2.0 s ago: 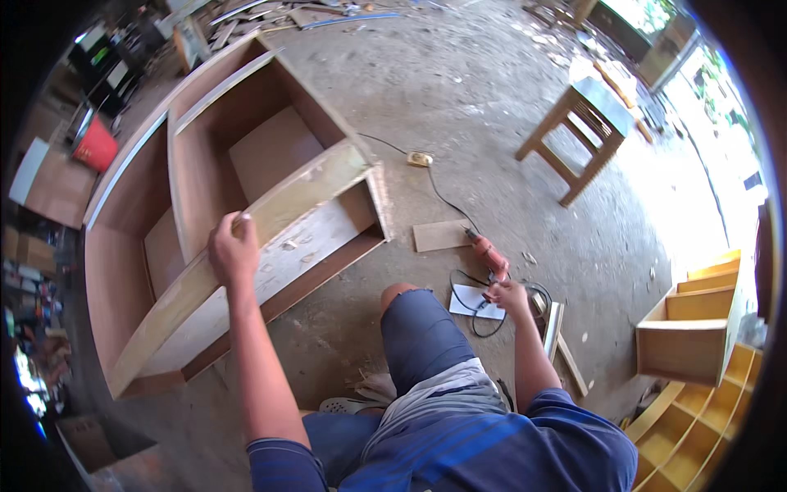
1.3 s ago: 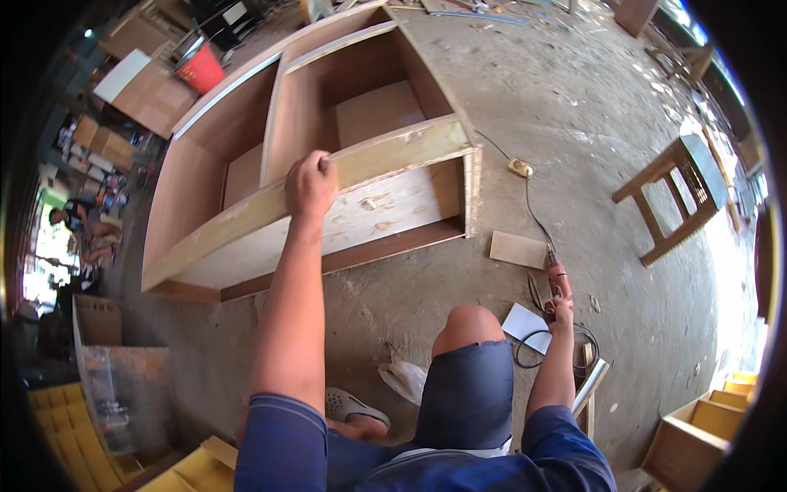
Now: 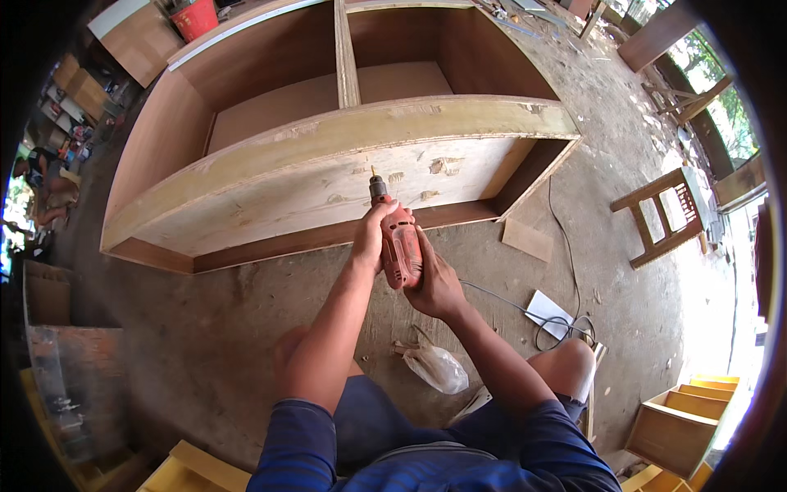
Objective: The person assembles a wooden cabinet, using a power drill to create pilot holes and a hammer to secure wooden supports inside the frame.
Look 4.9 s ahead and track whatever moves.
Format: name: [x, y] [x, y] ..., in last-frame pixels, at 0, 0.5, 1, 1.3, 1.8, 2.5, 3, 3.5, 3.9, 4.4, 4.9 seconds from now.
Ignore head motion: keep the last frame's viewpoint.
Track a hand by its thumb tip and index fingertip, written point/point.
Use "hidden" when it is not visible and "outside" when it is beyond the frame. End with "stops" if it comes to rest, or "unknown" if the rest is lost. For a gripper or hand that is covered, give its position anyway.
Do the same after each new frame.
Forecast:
red corded power drill: [398, 244] [391, 237] [385, 237] [380, 238] [373, 238] [371, 235] [383, 229] [366, 229] [367, 227] [366, 230] [362, 233]
left hand: [393, 203]/[396, 205] [384, 197]/[386, 198] [382, 197]/[385, 197] [383, 198]/[382, 199] [378, 198]/[377, 199] [367, 174]/[354, 176] [328, 132]/[304, 132] [324, 128]/[300, 130] [322, 126]/[298, 129] stops
right hand: [406, 285]/[423, 228] [400, 275]/[414, 221] [376, 275]/[401, 224] [374, 277]/[397, 226] [367, 276]/[392, 228] [360, 280]/[387, 232] [366, 263]/[388, 225] [350, 255]/[352, 239] [346, 257]/[353, 243] [345, 259]/[354, 242] [343, 265]/[363, 234]

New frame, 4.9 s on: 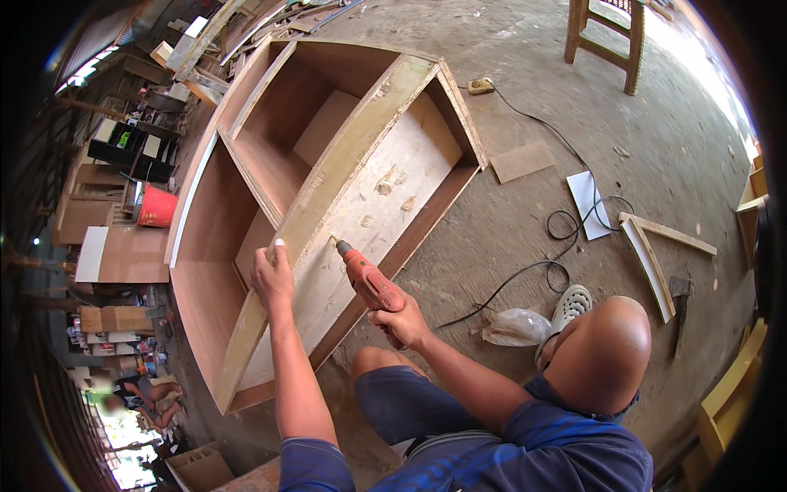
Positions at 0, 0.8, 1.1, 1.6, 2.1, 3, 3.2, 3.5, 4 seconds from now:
red corded power drill: [371, 283] [387, 282] [404, 279] [404, 279] [402, 279] [403, 281] [402, 282] [405, 283] [417, 282]
right hand: [372, 316]/[375, 281] [392, 308]/[387, 296] [409, 300]/[399, 295] [408, 298]/[397, 295] [410, 294]/[394, 294] [405, 303]/[398, 298] [406, 303]/[400, 303] [407, 303]/[401, 303] [425, 293]/[409, 293]

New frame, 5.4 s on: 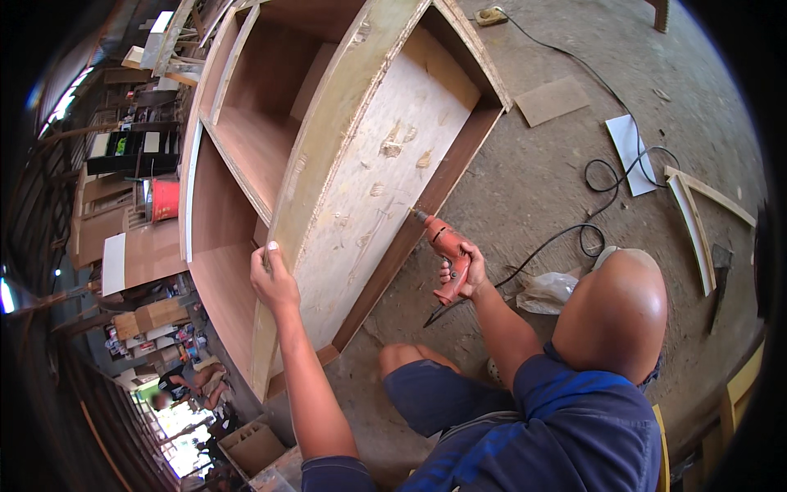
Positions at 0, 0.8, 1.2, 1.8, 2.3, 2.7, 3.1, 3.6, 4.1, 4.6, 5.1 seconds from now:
red corded power drill: [448, 242] [449, 243] [447, 246] [456, 238] [524, 178] [458, 213] [419, 235] [393, 242] [478, 224] [451, 239] [446, 242]
left hand: [271, 243]/[273, 248] [270, 245]/[274, 250] [269, 245]/[272, 250] [271, 238]/[271, 244] [280, 232]/[273, 229] [389, 104]/[381, 102] [272, 138]/[295, 167] [270, 194]/[283, 202] [306, 254]/[262, 247] [308, 257]/[264, 250] [309, 261]/[264, 252]
right hand: [463, 243]/[443, 251] [461, 248]/[441, 250] [461, 249]/[439, 251] [473, 246]/[449, 247] [544, 248]/[503, 182] [509, 281]/[423, 202] [472, 286]/[399, 224] [450, 273]/[389, 221] [494, 234]/[474, 231] [461, 243]/[448, 245] [459, 243]/[443, 250]

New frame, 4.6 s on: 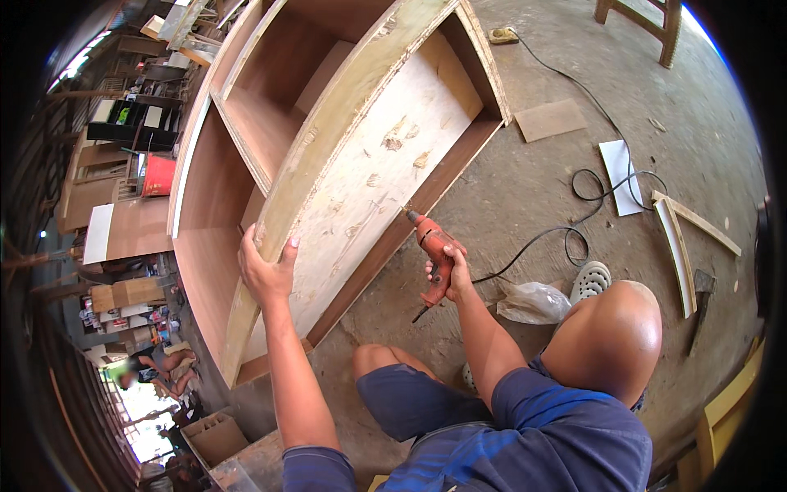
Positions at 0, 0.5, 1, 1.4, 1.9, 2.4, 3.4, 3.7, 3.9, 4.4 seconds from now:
red corded power drill: [437, 242] [432, 245] [429, 246] [431, 248] [432, 250] [433, 249] [430, 232] [371, 243] [367, 265] [345, 258]
left hand: [298, 237]/[254, 226] [298, 241]/[254, 228] [299, 243]/[253, 230] [298, 243]/[254, 230] [297, 243]/[253, 230] [296, 239]/[254, 228] [280, 229]/[247, 222] [264, 232]/[236, 223] [254, 230]/[235, 223] [245, 235]/[241, 225]
right hand: [446, 247]/[433, 249] [445, 247]/[428, 254] [443, 248]/[426, 256] [444, 247]/[427, 256] [445, 250]/[427, 260] [447, 249]/[429, 258] [444, 248]/[427, 238] [386, 276]/[390, 236] [376, 302]/[384, 252] [347, 296]/[364, 246]

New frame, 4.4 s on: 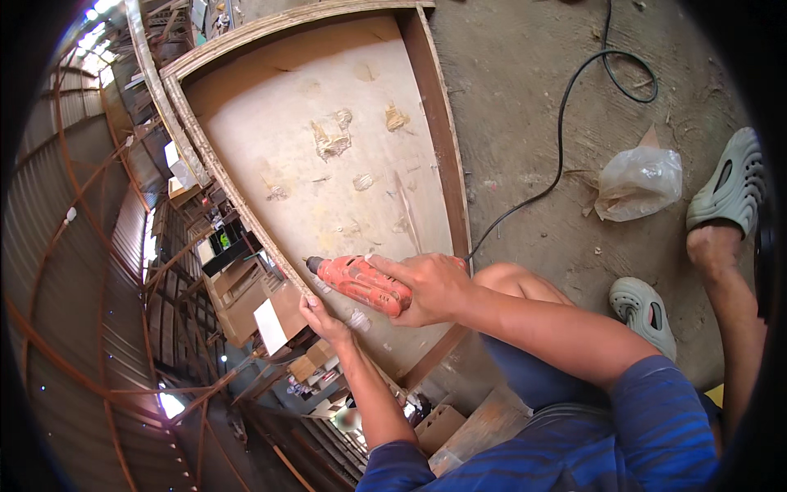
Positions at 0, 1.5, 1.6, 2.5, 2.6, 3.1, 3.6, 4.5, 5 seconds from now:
red corded power drill: [364, 283] [295, 342] [295, 342] [296, 335] [293, 336] [300, 336] [305, 336] [308, 339] [313, 334]
left hand: [309, 298]/[312, 286] [341, 269]/[318, 279] stops
right hand: [390, 312]/[376, 259] [375, 308]/[375, 259] [375, 308]/[375, 260] [375, 302]/[376, 278] [374, 301]/[375, 278] [378, 306]/[380, 277] [383, 307]/[384, 272] [384, 313]/[390, 267] [390, 304]/[392, 256]

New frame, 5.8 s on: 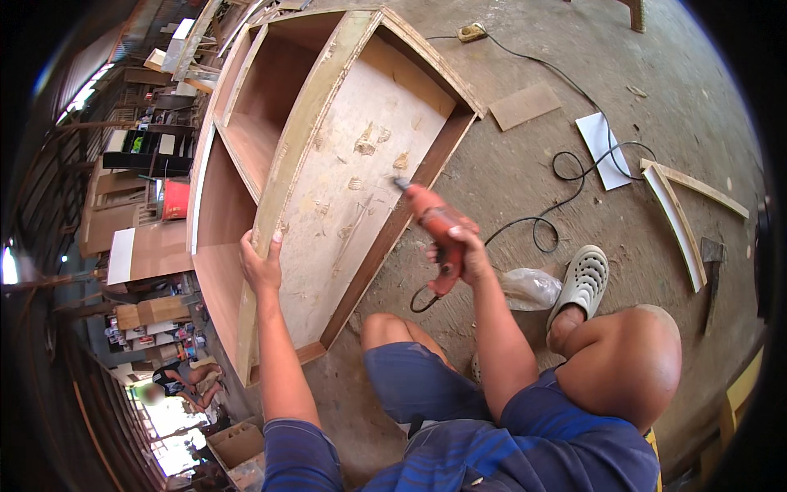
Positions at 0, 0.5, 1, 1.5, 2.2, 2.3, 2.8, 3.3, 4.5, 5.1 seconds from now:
red corded power drill: [438, 221] [533, 224] [509, 217] stops
left hand: [280, 233]/[254, 229] [283, 235]/[254, 231] [295, 232]/[260, 230] [300, 224]/[262, 224] [298, 234]/[259, 232] [297, 234]/[258, 232] [295, 238]/[258, 235] stops
right hand: [456, 231]/[438, 225] [543, 231]/[525, 223] [355, 208]/[352, 218] [303, 189]/[304, 197] [379, 204]/[378, 210] [379, 203]/[376, 210] [380, 203]/[383, 208] [381, 202]/[381, 211] [362, 212]/[373, 215] [390, 202]/[396, 205]

